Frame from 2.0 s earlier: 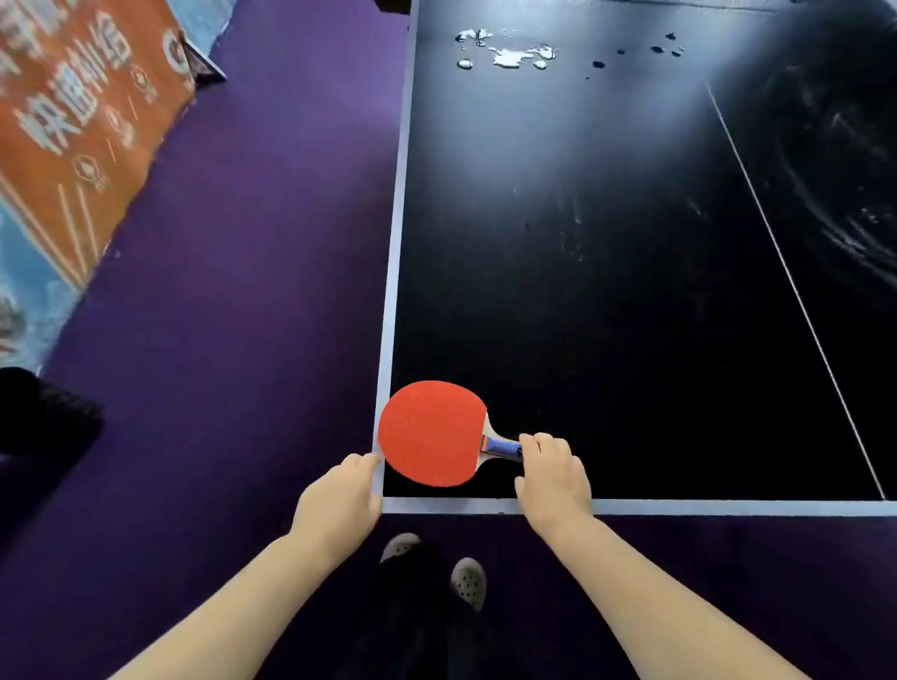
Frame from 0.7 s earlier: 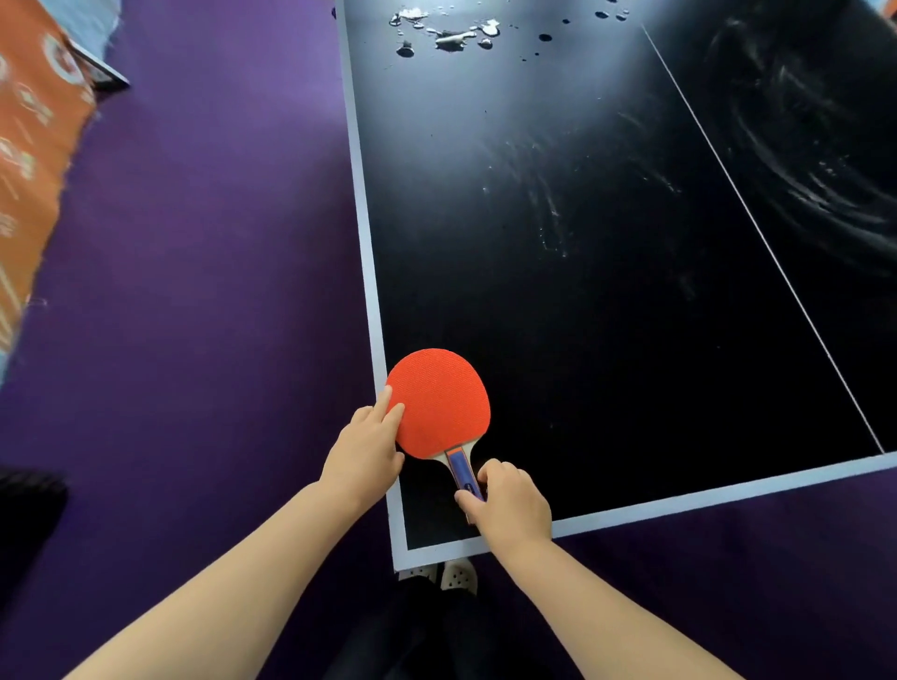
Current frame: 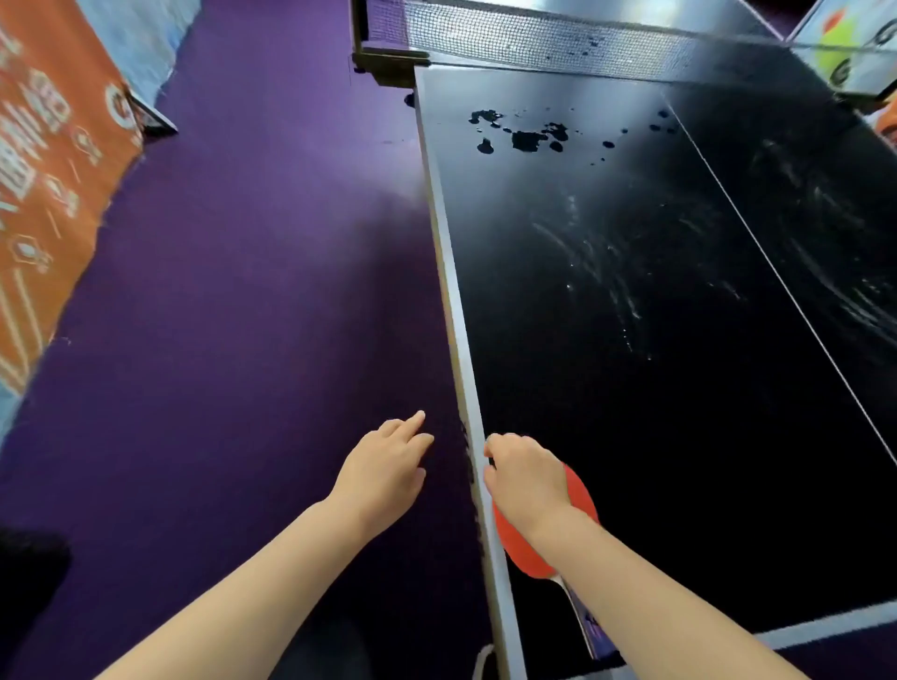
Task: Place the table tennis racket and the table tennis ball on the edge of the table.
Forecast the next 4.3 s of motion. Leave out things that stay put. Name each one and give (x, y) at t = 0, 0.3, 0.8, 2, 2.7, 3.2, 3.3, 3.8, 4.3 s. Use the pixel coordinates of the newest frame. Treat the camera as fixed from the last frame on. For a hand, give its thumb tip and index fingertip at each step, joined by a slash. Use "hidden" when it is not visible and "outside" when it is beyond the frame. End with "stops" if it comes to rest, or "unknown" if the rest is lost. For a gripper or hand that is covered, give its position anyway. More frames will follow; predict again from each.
left hand: (412, 478)/(424, 444) (257, 390)/(272, 361) (229, 227)/(236, 209) outside outside outside outside outside outside
right hand: (492, 453)/(486, 449) (364, 359)/(369, 362) (317, 214)/(322, 221) outside outside outside outside outside outside

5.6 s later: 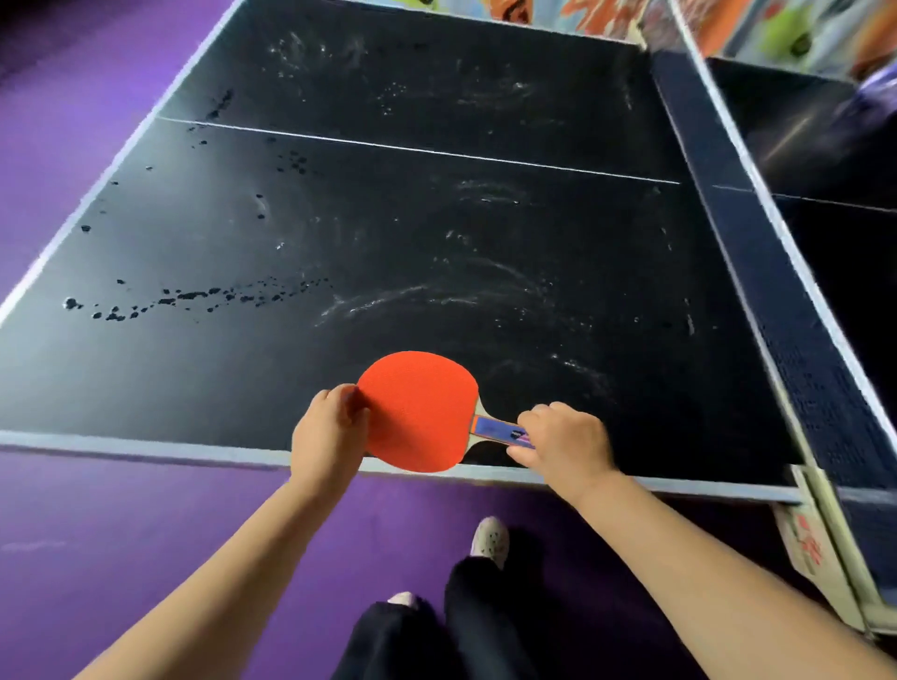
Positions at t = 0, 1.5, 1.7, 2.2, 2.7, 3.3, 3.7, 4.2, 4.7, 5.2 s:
red table tennis racket with blue handle: (426, 414) outside outside outside outside outside outside outside outside outside
left hand: (354, 411)/(362, 413) outside outside outside outside outside outside outside outside outside
right hand: (523, 485)/(539, 458) outside outside outside outside outside outside outside outside outside

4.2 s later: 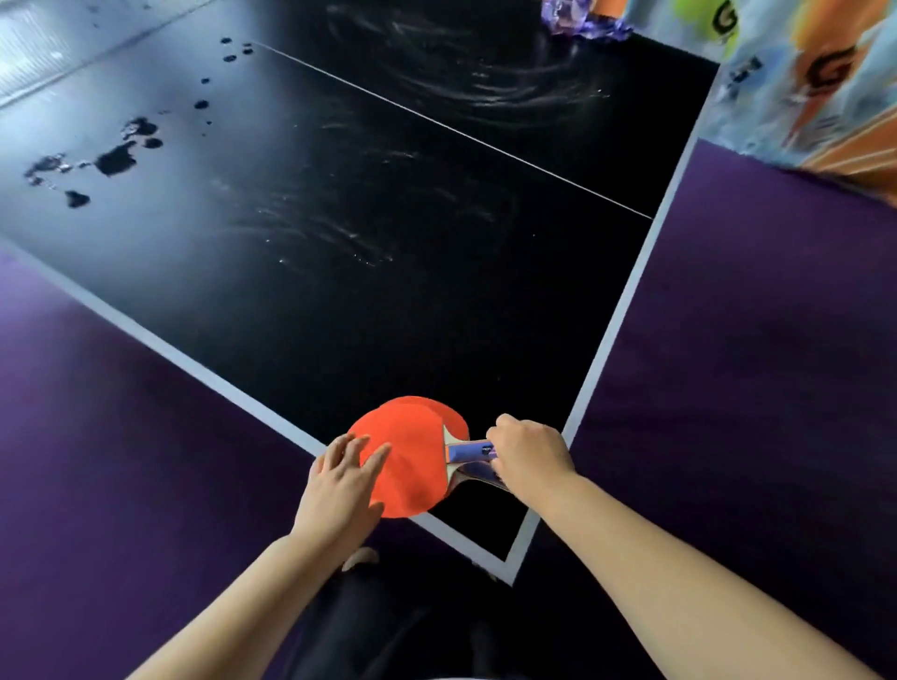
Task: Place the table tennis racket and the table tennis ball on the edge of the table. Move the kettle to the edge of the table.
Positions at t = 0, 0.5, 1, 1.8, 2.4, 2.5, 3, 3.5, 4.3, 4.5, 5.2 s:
red table tennis racket with blue handle: (406, 457) (420, 451) (420, 448) (428, 462) (428, 459) stops
left hand: (381, 490)/(389, 426) (405, 494)/(414, 429) (435, 491)/(443, 416) (428, 542)/(437, 451) (431, 534)/(440, 448) (438, 529)/(442, 444) (455, 496)/(460, 428) (523, 443)/(529, 406) (761, 306)/(753, 300) (765, 234)/(765, 227) (770, 89)/(765, 87)
right hand: (496, 447)/(495, 440) (506, 442)/(508, 438) (505, 434)/(502, 415) (476, 425)/(478, 401) (487, 434)/(485, 396) (493, 433)/(489, 395) (523, 418)/(505, 390) (583, 409)/(561, 396) (835, 342)/(853, 331) (843, 265)/(850, 260) (837, 83)/(826, 94)

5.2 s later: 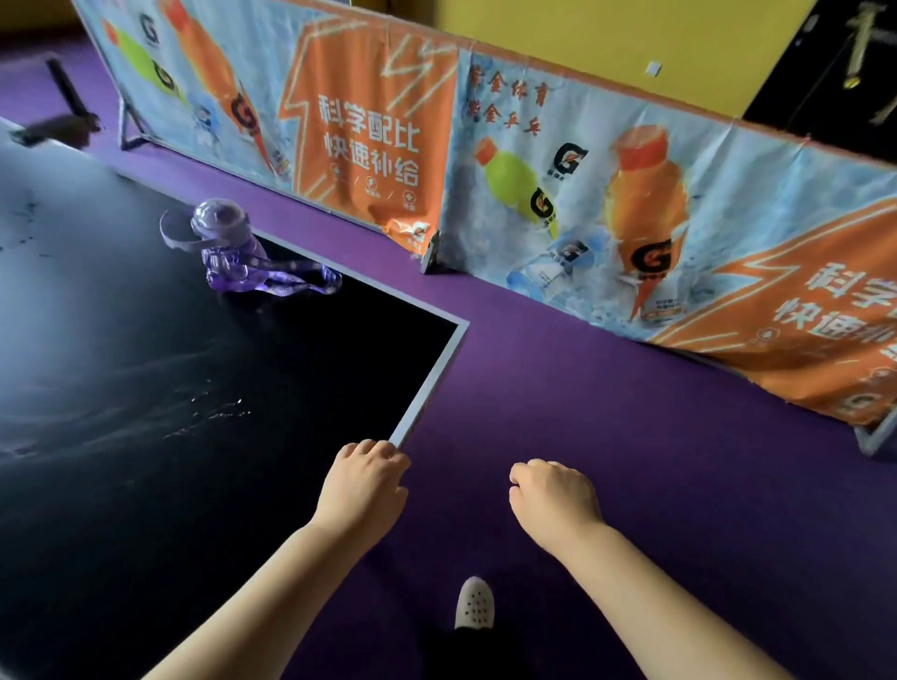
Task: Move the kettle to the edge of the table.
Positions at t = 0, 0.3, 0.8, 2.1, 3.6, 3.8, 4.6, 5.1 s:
purple water bottle with strap: (230, 250) (230, 250) (230, 250) (223, 253) (351, 519) (353, 634) outside hidden
left hand: (403, 492)/(406, 477) (437, 353)/(436, 336) (368, 300)/(359, 283) (344, 288)/(328, 281) (437, 596)/(439, 584) outside unknown
right hand: (519, 473)/(516, 474) (522, 339)/(521, 346) (409, 240)/(412, 248) (230, 227)/(175, 214) (377, 521)/(294, 540) (384, 637)/outside unknown

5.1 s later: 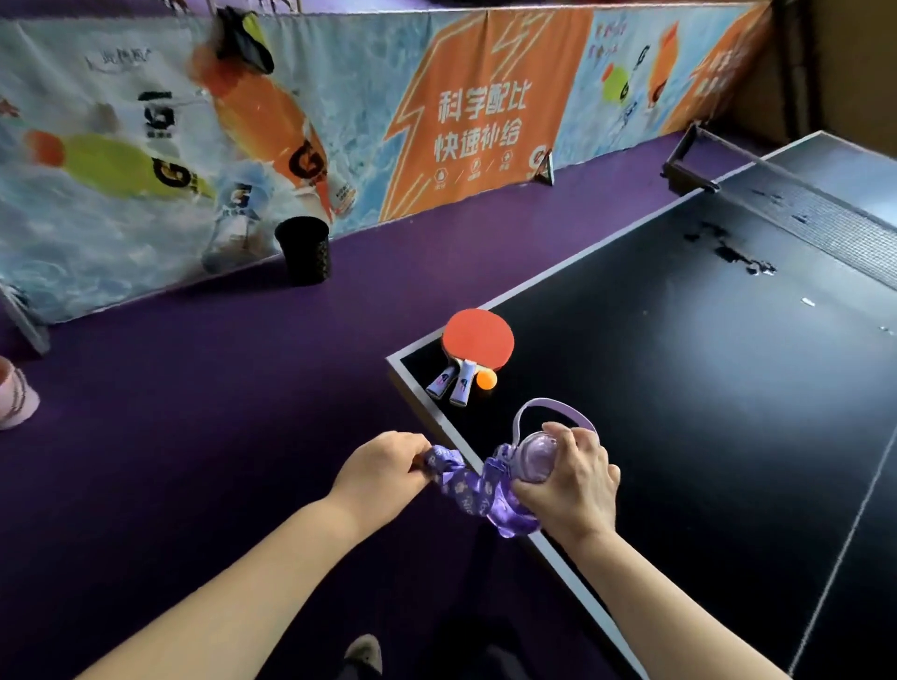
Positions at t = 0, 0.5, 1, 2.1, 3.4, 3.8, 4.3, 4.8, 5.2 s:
purple water bottle with strap: (526, 481) (534, 416) (533, 392) (520, 396) (516, 402) (516, 394) (526, 394) stops
left hand: (433, 463)/(426, 462) (473, 359)/(467, 361) (477, 323)/(474, 324) (481, 336)/(485, 330) (477, 351)/(487, 358) (479, 331)/(490, 337) (510, 344)/(522, 346) (479, 377)/(489, 373) (377, 296)/(383, 292)
right hand: (513, 477)/(542, 424) (524, 394)/(556, 359) (525, 362)/(557, 334) (501, 365)/(540, 347) (497, 351)/(551, 339) (504, 336)/(556, 336) (514, 401)/(540, 392) (504, 430)/(516, 428) (415, 329)/(423, 329)

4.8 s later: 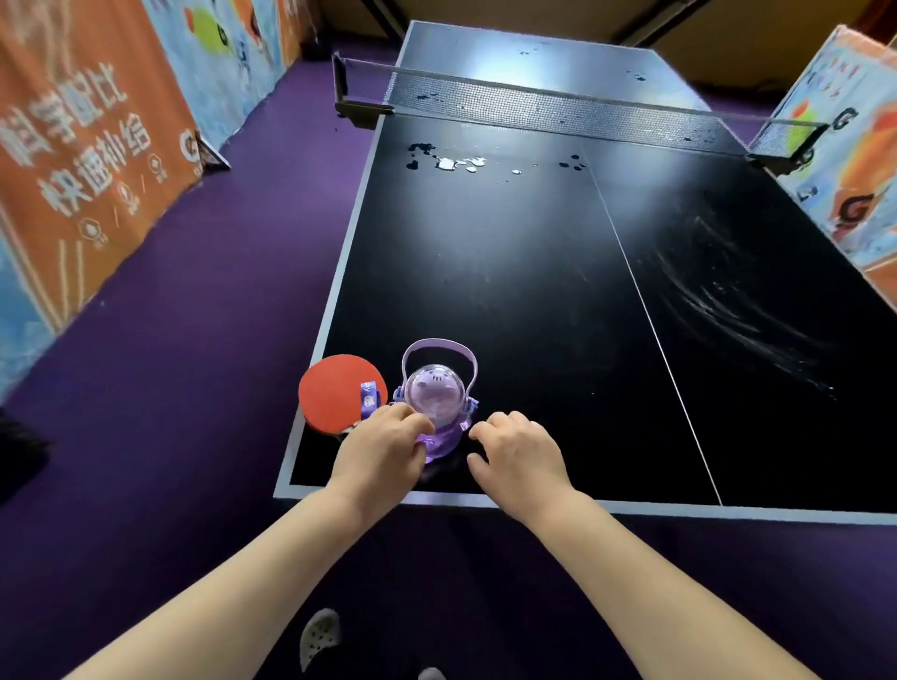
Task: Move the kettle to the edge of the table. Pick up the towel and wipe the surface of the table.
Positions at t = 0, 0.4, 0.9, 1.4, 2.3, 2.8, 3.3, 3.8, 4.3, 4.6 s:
left hand: (419, 450)/(426, 439) (231, 473)/(235, 463) outside outside outside outside outside outside outside outside
right hand: (478, 471)/(483, 459) (314, 465)/(322, 457) outside outside outside outside outside outside outside outside

